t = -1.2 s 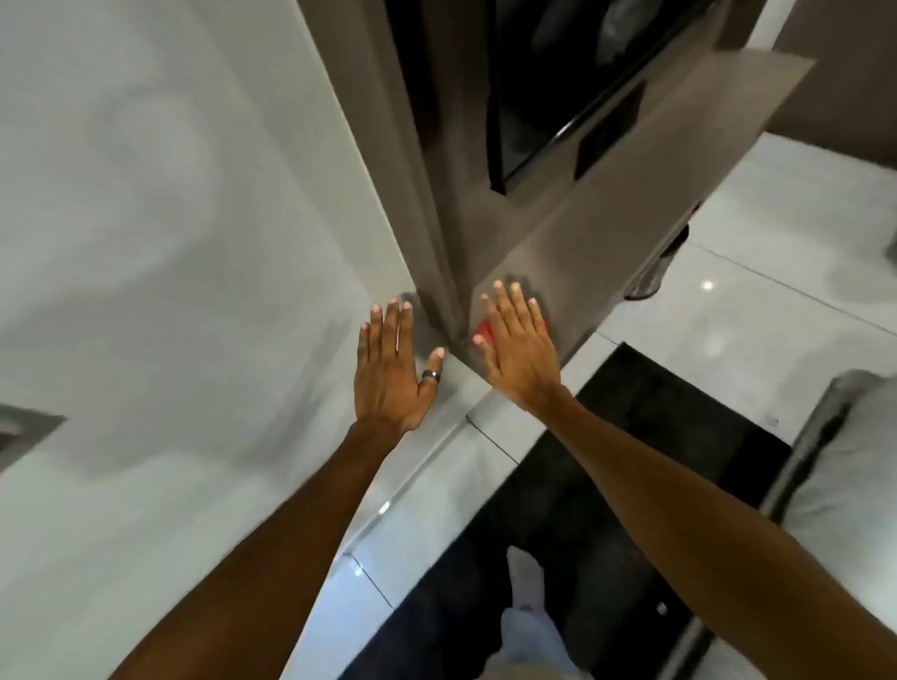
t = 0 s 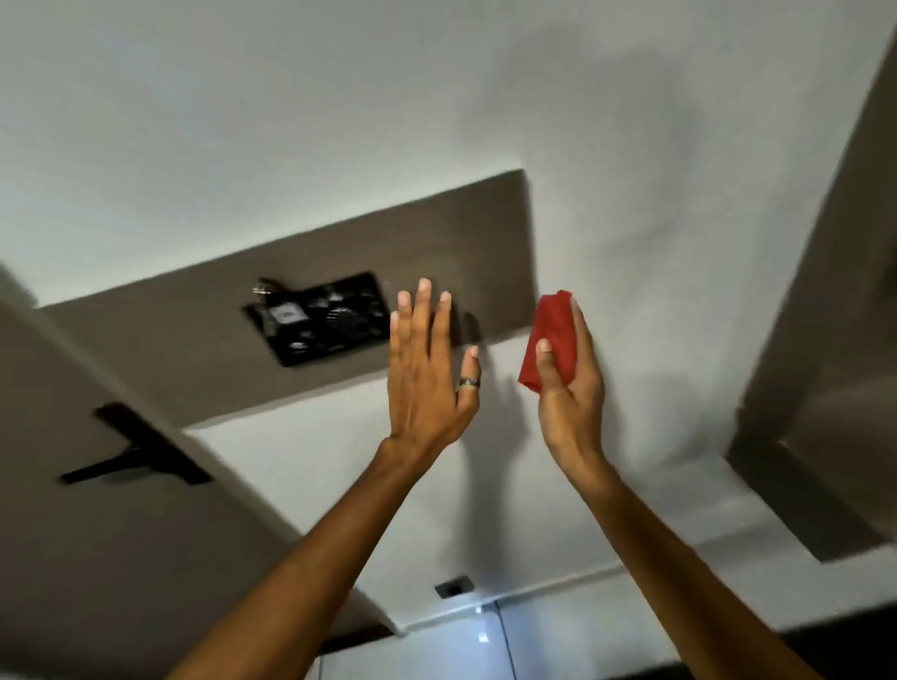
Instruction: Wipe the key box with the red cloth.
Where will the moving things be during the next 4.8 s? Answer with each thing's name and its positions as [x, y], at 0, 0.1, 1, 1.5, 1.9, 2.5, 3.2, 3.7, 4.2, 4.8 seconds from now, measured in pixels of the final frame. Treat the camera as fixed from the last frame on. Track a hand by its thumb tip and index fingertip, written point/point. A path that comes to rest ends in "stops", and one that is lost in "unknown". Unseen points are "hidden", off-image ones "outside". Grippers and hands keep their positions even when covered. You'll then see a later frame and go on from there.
red cloth: [551, 341] [467, 306] [347, 309] [338, 299] [332, 292] [328, 272] [358, 323] [337, 282] [335, 279] [273, 328]
left hand: [467, 345]/[437, 292] [383, 342]/[343, 291] [207, 305]/[144, 262] [204, 305]/[141, 265] [208, 310]/[147, 271] stops
right hand: [538, 340]/[569, 301] [454, 324]/[490, 275] [317, 331]/[308, 285] [299, 316]/[301, 271] [299, 309]/[292, 260] [294, 288]/[283, 242] [328, 342]/[316, 302] [302, 300]/[290, 261] [296, 299]/[286, 252] [238, 360]/[222, 321]

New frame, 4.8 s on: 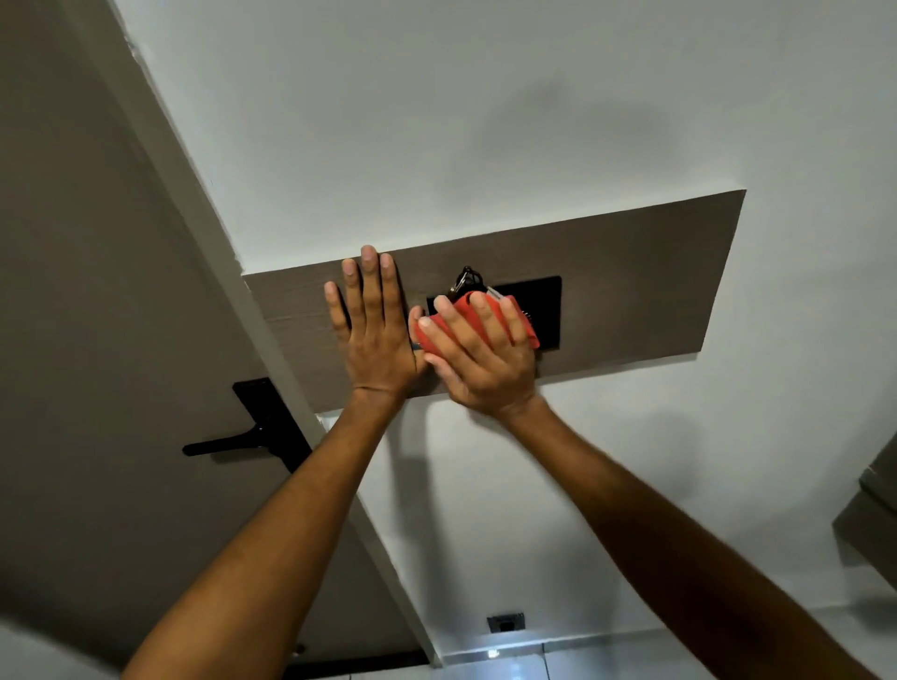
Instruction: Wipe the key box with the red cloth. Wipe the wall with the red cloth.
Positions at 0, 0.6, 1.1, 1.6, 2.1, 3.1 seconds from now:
red cloth: [475, 324] [487, 335] [483, 335] [535, 307] [538, 293] [611, 464]
left hand: [406, 302]/[369, 256] [406, 305]/[370, 257] [406, 305]/[373, 258] [407, 303]/[372, 256] [407, 305]/[371, 257] [561, 437]/[546, 388]
right hand: [433, 351]/[429, 310] [457, 357]/[449, 317] [445, 356]/[439, 319] [515, 305]/[518, 265] [505, 294]/[506, 253] [635, 435]/[616, 425]

